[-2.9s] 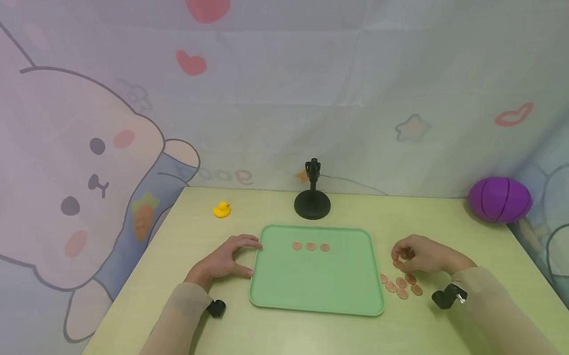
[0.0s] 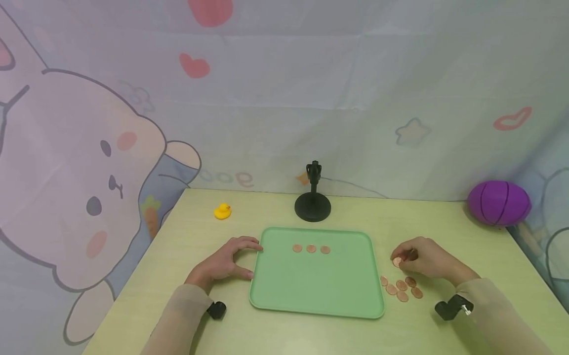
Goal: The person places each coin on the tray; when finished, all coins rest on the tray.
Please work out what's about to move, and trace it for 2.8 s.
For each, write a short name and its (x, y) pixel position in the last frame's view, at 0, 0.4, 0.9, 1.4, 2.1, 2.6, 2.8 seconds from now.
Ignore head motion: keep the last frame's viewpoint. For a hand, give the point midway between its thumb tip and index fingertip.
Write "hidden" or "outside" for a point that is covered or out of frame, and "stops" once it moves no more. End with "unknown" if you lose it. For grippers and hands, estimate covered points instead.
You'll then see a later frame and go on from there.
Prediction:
copper coin: (397, 261) (393, 258) (378, 257) (352, 257) (315, 264) (305, 264) (304, 264)
right hand: (385, 257) (381, 252) (368, 252) (342, 252) (310, 262) (300, 260) (299, 259)

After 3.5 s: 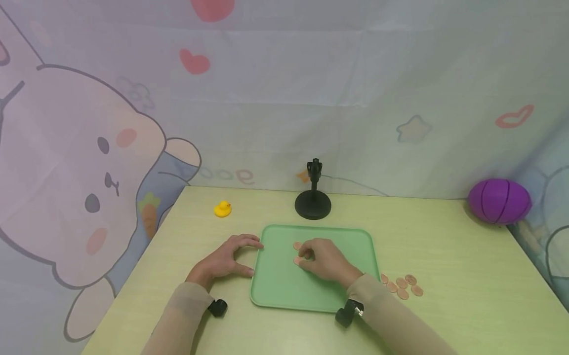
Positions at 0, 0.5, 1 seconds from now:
right hand: (295, 255) (295, 254) (307, 250)

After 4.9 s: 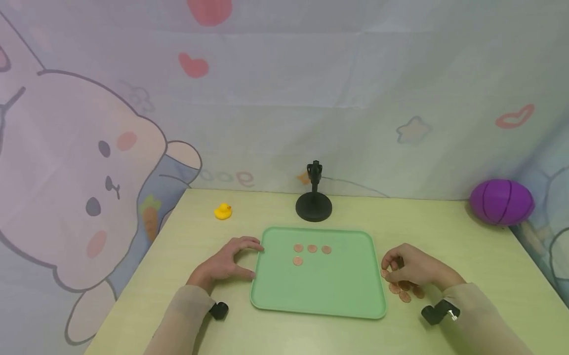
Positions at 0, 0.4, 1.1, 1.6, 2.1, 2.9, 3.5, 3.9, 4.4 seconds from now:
copper coin: (385, 273) (386, 273) (388, 270) (388, 261) (386, 251) (366, 249) (344, 255) (332, 258) (322, 265)
right hand: (377, 271) (379, 270) (380, 267) (380, 256) (375, 245) (356, 244) (336, 249) (326, 255) (318, 262)

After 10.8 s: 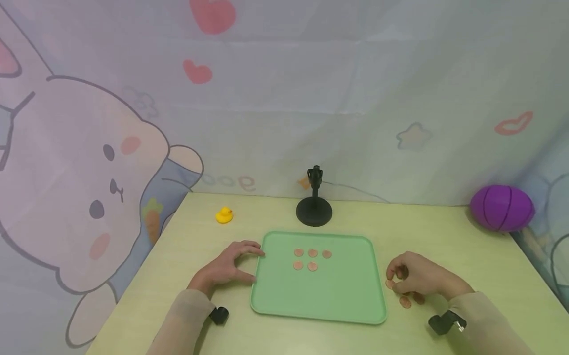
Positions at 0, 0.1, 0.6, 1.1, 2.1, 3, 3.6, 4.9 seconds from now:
copper coin: (390, 284) (390, 284) (390, 284) (389, 283) (389, 273) (383, 262) (367, 262) (338, 268)
right hand: (381, 281) (381, 281) (381, 279) (381, 279) (378, 266) (371, 255) (357, 256) (330, 265)

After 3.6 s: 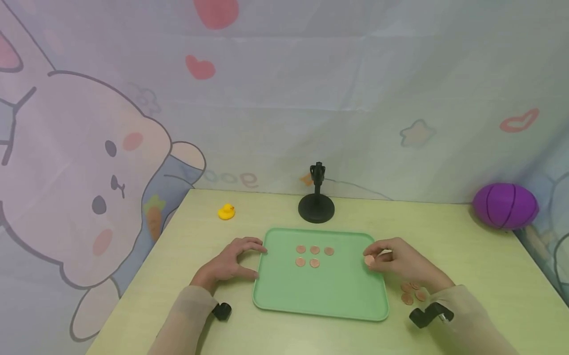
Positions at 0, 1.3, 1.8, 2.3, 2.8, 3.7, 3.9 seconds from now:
copper coin: (369, 259) (340, 266) (334, 265) (331, 264) stops
right hand: (359, 254) (332, 262) (328, 261) (326, 260) stops

